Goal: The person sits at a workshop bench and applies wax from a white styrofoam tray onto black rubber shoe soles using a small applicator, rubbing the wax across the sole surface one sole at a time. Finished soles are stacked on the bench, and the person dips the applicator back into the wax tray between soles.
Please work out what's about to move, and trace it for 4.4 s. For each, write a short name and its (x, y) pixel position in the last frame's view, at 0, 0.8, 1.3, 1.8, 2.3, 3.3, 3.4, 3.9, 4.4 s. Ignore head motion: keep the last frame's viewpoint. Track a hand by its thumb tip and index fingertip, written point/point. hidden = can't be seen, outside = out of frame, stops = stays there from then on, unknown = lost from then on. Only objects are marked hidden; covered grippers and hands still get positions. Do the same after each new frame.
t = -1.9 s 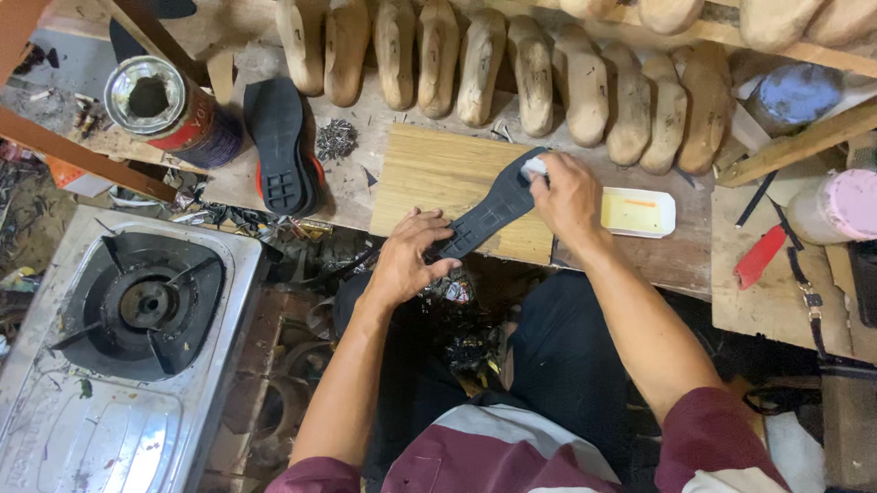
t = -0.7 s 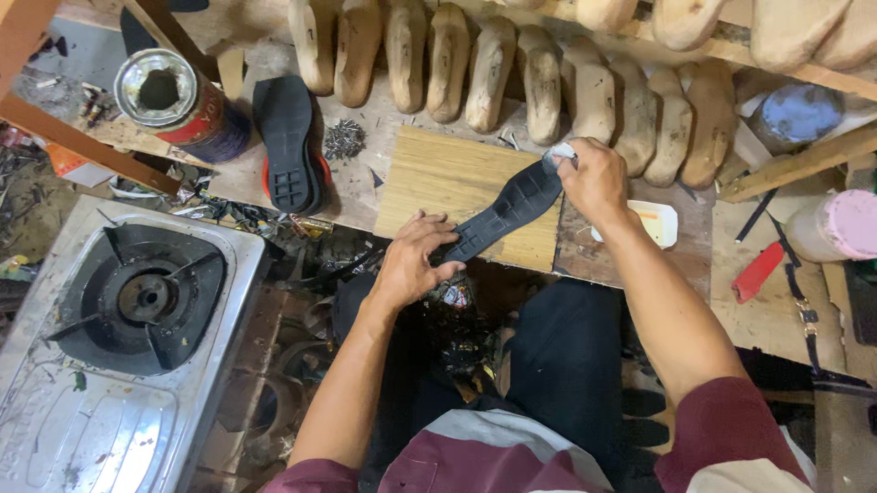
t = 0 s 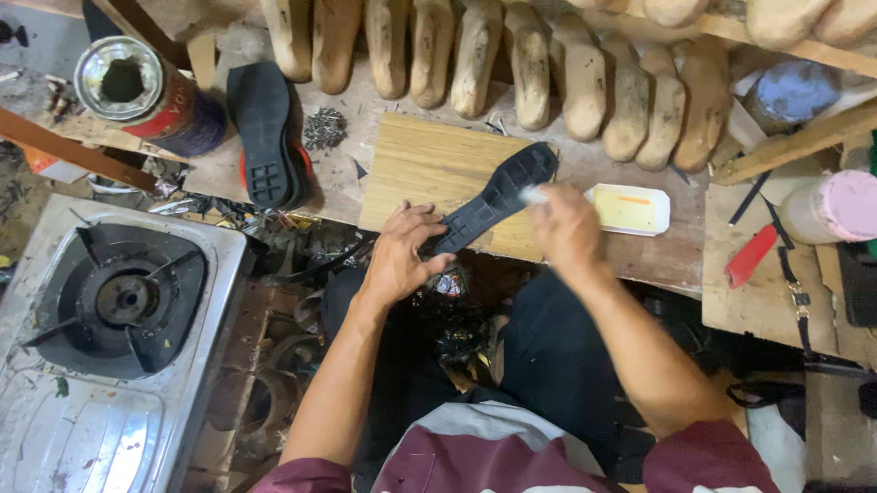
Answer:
small white wax applicator: (534, 196) (509, 179) (458, 225) (471, 242) (500, 218) (538, 159) (534, 167) (521, 183) (541, 132)
black rubber shoe sole: (491, 204) (503, 192) (511, 182) (508, 188) (509, 187) (504, 193) (504, 192) (500, 200) (492, 207)
left hand: (453, 261)/(445, 226) (456, 246)/(450, 199) (454, 244)/(447, 186) (451, 230)/(442, 179) (447, 232)/(443, 184) (447, 234)/(441, 186) (447, 233)/(442, 187) (468, 258)/(462, 212) (458, 271)/(444, 233)
right hand: (530, 202)/(531, 193) (507, 179)/(511, 167) (467, 230)/(460, 220) (504, 255)/(481, 248) (504, 221)/(502, 210) (536, 163)/(537, 149) (528, 174)/(528, 158) (515, 184)/(514, 172) (530, 123)/(529, 116)

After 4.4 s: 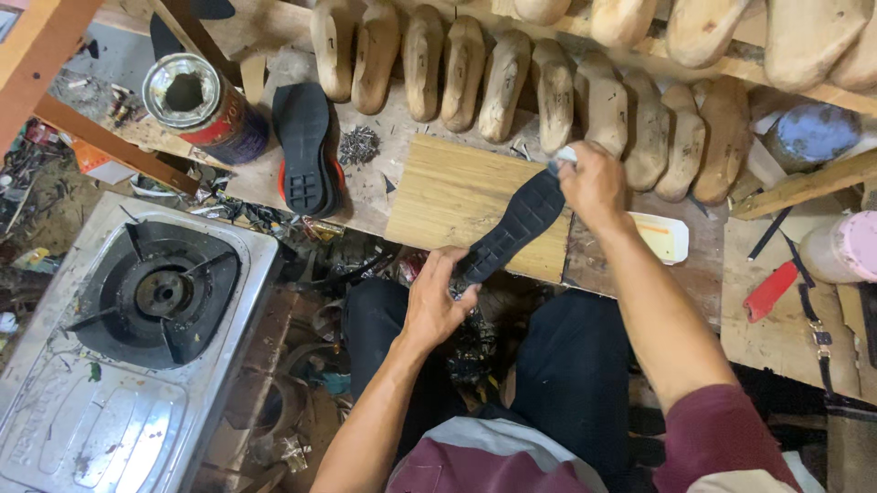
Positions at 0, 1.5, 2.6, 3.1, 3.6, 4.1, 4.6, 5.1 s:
small white wax applicator: (563, 159) (589, 286) outside outside (631, 486) (656, 417) (660, 323) (642, 229)
black rubber shoe sole: (513, 227) (537, 271) outside outside stops
black rubber shoe sole: (303, 148) (303, 148) (303, 148) (303, 148) (303, 148) (296, 138) (510, 216) (505, 221)
left hand: (476, 288)/(464, 250) (527, 352)/(520, 300) (469, 375)/(487, 362) (467, 368)/(475, 350) (370, 210)/(358, 179) (298, 182)/(287, 166) (467, 269)/(468, 247) (460, 274)/(449, 230)
right hand: (553, 150)/(552, 143) (552, 337)/(599, 292) outside outside (608, 467)/(620, 453) (650, 405)/(662, 406) (656, 330)/(665, 318) (635, 231)/(649, 218)

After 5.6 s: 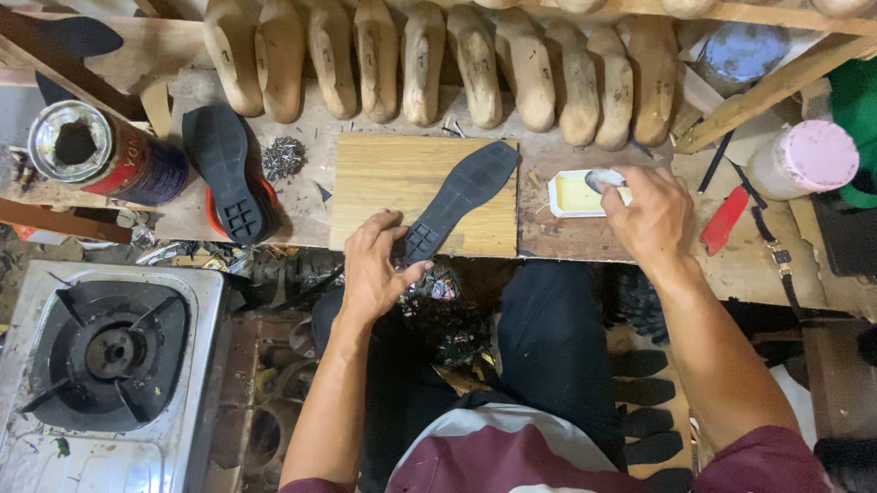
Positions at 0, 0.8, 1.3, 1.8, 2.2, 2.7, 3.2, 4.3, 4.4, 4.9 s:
small white wax applicator: (604, 181) (496, 158) (488, 147) (451, 190) (517, 149) (508, 163) (466, 179) (453, 232) (448, 240) (441, 200)
left hand: (429, 270)/(403, 229) (432, 278)/(414, 233) (433, 278)/(416, 232) (435, 277)/(416, 231) (435, 277)/(415, 231) (440, 264)/(420, 222) (426, 258)/(408, 205) (417, 250)/(402, 197) stops
right hand: (604, 187)/(610, 174) (487, 159)/(492, 141) (478, 141)/(481, 131) (443, 187)/(438, 176) (506, 146)/(514, 145) (500, 161)/(506, 143) (458, 179)/(464, 169) (459, 234)/(455, 228) (461, 234)/(455, 223) (433, 209)/(433, 202)

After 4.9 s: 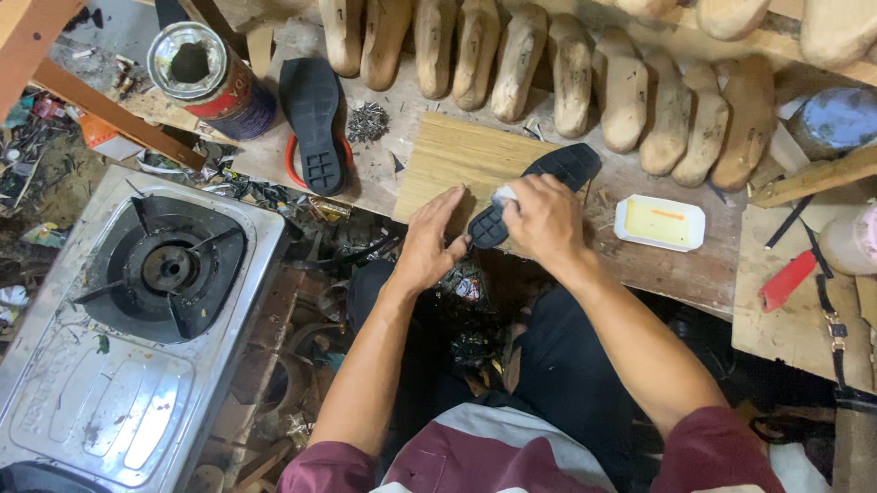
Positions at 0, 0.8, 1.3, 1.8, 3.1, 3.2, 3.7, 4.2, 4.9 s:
small white wax applicator: (504, 197) (549, 197) (516, 210) (585, 147) (587, 297) (599, 300) (663, 402) outside (664, 448)
black rubber shoe sole: (528, 193) (527, 196) (516, 213) (521, 210) (530, 241) (539, 254) (614, 352) outside (654, 417)
left hand: (467, 240)/(463, 183) (486, 254)/(475, 199) (469, 266)/(445, 221) (463, 261)/(448, 225) (515, 316)/(506, 271) (525, 328)/(517, 282) (562, 410)/(580, 365) (546, 389)/(559, 372) (525, 390)/(537, 376)
right hand: (495, 203)/(496, 197) (544, 188)/(552, 180) (510, 211)/(513, 199) (578, 149)/(582, 136) (603, 308)/(605, 293) (605, 320)/(615, 298) (610, 442)/(679, 418) outside (676, 442)/(689, 448)

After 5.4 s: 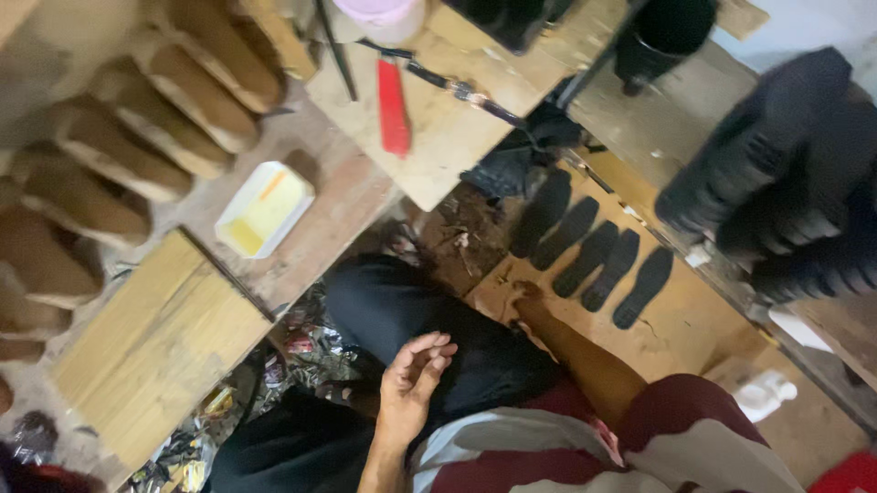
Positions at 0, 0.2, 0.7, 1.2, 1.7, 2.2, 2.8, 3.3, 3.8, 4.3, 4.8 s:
small white wax applicator: (569, 235) (561, 239) (543, 249) (497, 203) (313, 161) (309, 166) (316, 159) (249, 205) (184, 228) (184, 318) (230, 245)
black rubber shoe sole: outside outside outside outside (215, 304) stops
left hand: (437, 361)/(437, 338) (375, 364)/(372, 344) (88, 477)/outside outside (261, 366)/(220, 350) (269, 368)/(215, 353) (270, 366)/(216, 348) (274, 370)/(220, 349) (278, 365)/(226, 343) stops
right hand: (504, 300)/(500, 277) (514, 282)/(505, 269) (525, 250)/(533, 240) (497, 208)/(499, 177) (319, 174)/(314, 151) (307, 174)/(303, 152) (319, 170)/(311, 151) (248, 220)/(244, 200) (170, 234)/(161, 223) (166, 321)/(154, 316) (225, 253)/(223, 246)

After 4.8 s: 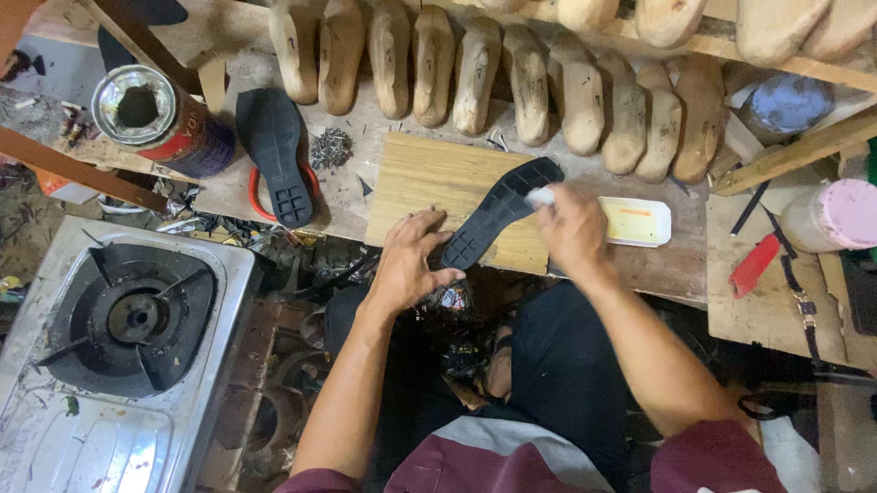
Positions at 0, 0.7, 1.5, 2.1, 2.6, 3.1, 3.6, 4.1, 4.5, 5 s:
small white wax applicator: (541, 197) (528, 179) (463, 245) (479, 254) (481, 245) (531, 178) (492, 218) (557, 153) (522, 235) (588, 282)
black rubber shoe sole: (497, 212) (501, 204) (510, 197) (509, 202) (511, 200) (504, 206) (504, 209) (497, 220) (497, 225) (525, 263)
left hand: (459, 281)/(450, 231) (450, 256)/(451, 215) (453, 256)/(446, 205) (449, 249)/(445, 205) (448, 249)/(445, 206) (450, 250)/(446, 206) (467, 277)/(459, 232) (446, 274)/(430, 235) (458, 287)/(444, 245) (513, 343)/(501, 289)
right hand: (533, 197)/(536, 192) (518, 184)/(525, 172) (477, 250)/(467, 243) (496, 255)/(480, 253) (500, 243)/(496, 232) (529, 176)/(525, 167) (488, 221)/(486, 211) (545, 143)/(550, 135) (524, 231)/(522, 217) (568, 325)/(594, 289)

